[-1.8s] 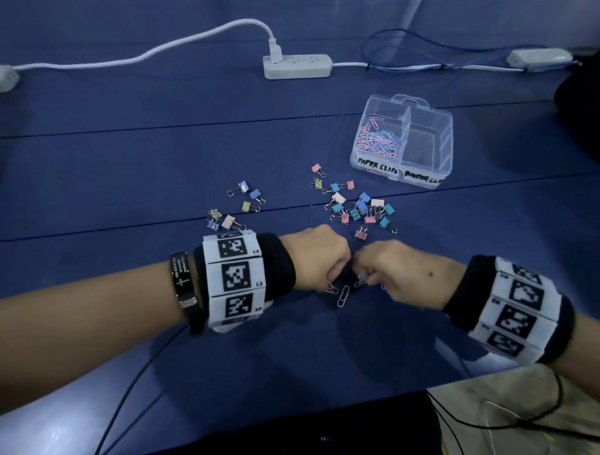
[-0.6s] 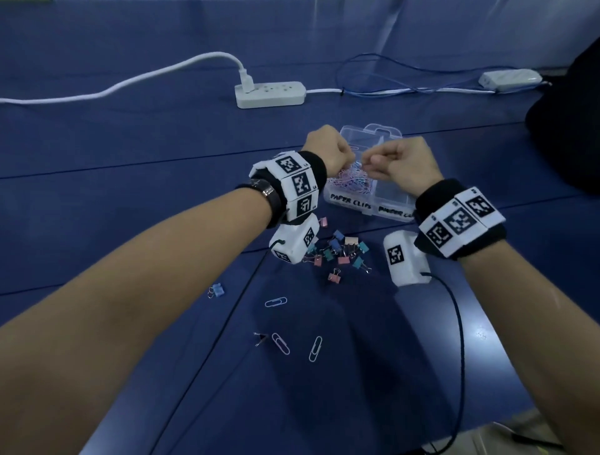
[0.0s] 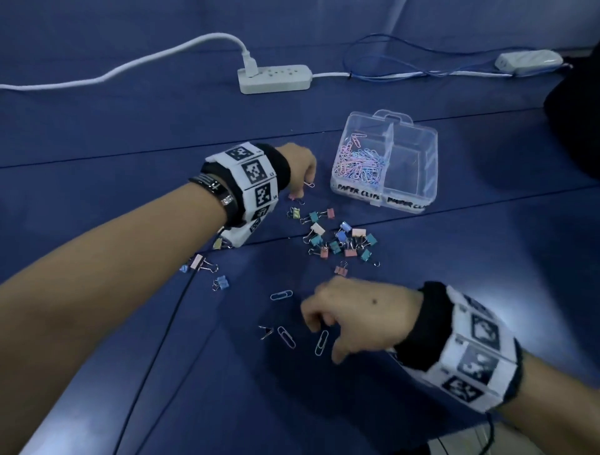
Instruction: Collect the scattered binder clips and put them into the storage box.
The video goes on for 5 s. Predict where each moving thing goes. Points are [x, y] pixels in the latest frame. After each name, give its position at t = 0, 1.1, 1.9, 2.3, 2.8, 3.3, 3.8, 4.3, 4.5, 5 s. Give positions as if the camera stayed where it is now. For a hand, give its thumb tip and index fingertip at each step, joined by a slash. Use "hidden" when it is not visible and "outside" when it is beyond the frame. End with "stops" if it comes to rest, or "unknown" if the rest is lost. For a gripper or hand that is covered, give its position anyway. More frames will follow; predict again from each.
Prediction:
bunch of colored binder clips: [341, 240] [341, 240] [341, 240] [341, 240] [341, 240] [341, 240] [325, 237] [280, 253] [279, 255] [272, 252]
white paper clip: [322, 342] [285, 319] hidden hidden hidden hidden hidden hidden hidden hidden
pink paper clip: [286, 337] [277, 322] hidden hidden hidden hidden hidden hidden hidden hidden
left hand: [297, 192]/[308, 178] [274, 238]/[273, 234] [278, 317]/[279, 312] [284, 286]/[289, 283] [361, 152]/[364, 145] [258, 238]/[271, 187] [228, 315]/[233, 243] [252, 332]/[251, 249] [257, 296]/[260, 238] [247, 279]/[254, 220]
right hand: [331, 353]/[314, 326] [299, 310]/[297, 315] [360, 293]/[336, 298] [346, 251]/[339, 253] [383, 144]/[372, 139] [360, 214]/[345, 199] [340, 278]/[341, 240] [317, 265]/[315, 196] [300, 270]/[282, 217] [288, 216]/[265, 209]

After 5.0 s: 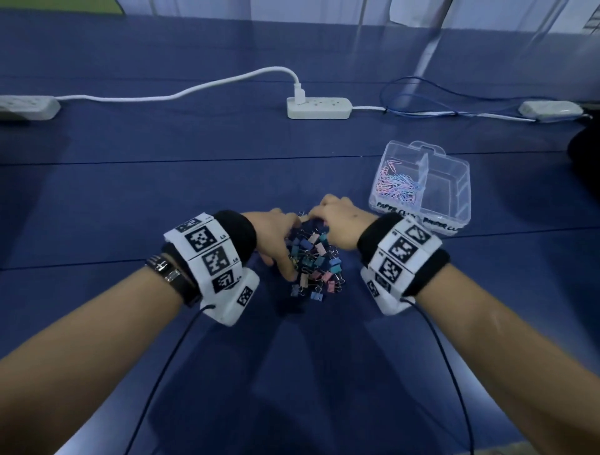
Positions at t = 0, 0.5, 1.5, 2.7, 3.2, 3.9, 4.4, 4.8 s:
bunch of colored binder clips: [314, 258] [320, 272] [317, 276] [448, 206] [440, 203] stops
left hand: [292, 279]/[297, 227] [303, 313]/[316, 248] [302, 271]/[309, 263] [442, 201]/[459, 204] [302, 228]/[309, 199] [320, 314]/[345, 271] [322, 292]/[338, 280] [292, 252]/[298, 245]
right hand: [332, 226]/[309, 219] [318, 306]/[317, 253] [335, 283]/[330, 273] [392, 262]/[402, 254] [443, 190]/[455, 182] [415, 223]/[419, 199] [363, 303]/[355, 271] [374, 296]/[367, 295]

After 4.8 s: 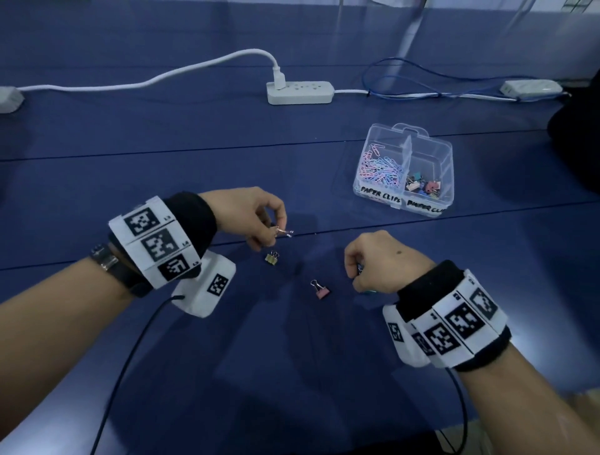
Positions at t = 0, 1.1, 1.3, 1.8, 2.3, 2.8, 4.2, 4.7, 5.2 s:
clear plastic storage box: [405, 169] [405, 169] [405, 169] [405, 169] [405, 169] [405, 169] [384, 192] [372, 212] [382, 210]
yellow binder clip: [272, 258] hidden hidden [281, 223] [337, 208] hidden hidden hidden hidden
left hand: [276, 241]/[281, 233] [273, 249]/[283, 248] [272, 243]/[281, 240] [281, 216]/[292, 213] [334, 200]/[345, 195] [414, 165]/[421, 154] [355, 207]/[367, 211] [343, 233]/[346, 234] [332, 232]/[336, 237]
right hand: [360, 281]/[353, 280] [320, 279]/[302, 285] [319, 289]/[314, 294] [330, 296]/[319, 295] [352, 260]/[347, 253] [439, 164]/[444, 158] [409, 203]/[382, 209] [384, 231]/[370, 228] [356, 253]/[353, 248]

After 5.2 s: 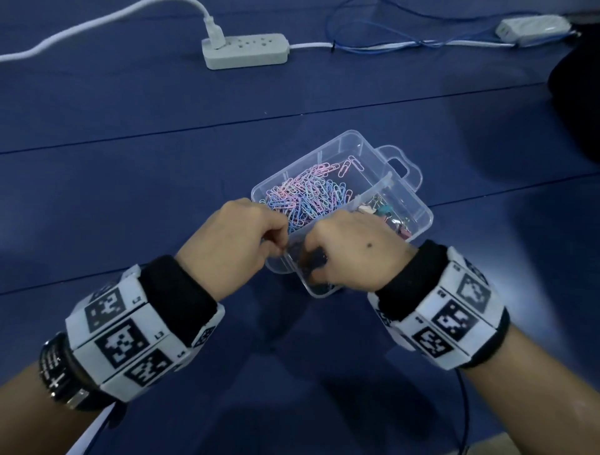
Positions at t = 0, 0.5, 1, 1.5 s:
clear plastic storage box: [339, 208] [340, 209] [330, 222] [373, 174]
left hand: [274, 244]/[279, 250] [273, 242]/[284, 247] [276, 241]/[292, 248] [344, 191]/[352, 191]
right hand: [304, 269]/[302, 261] [310, 255]/[289, 247] [318, 166]/[323, 170] [411, 166]/[403, 175]

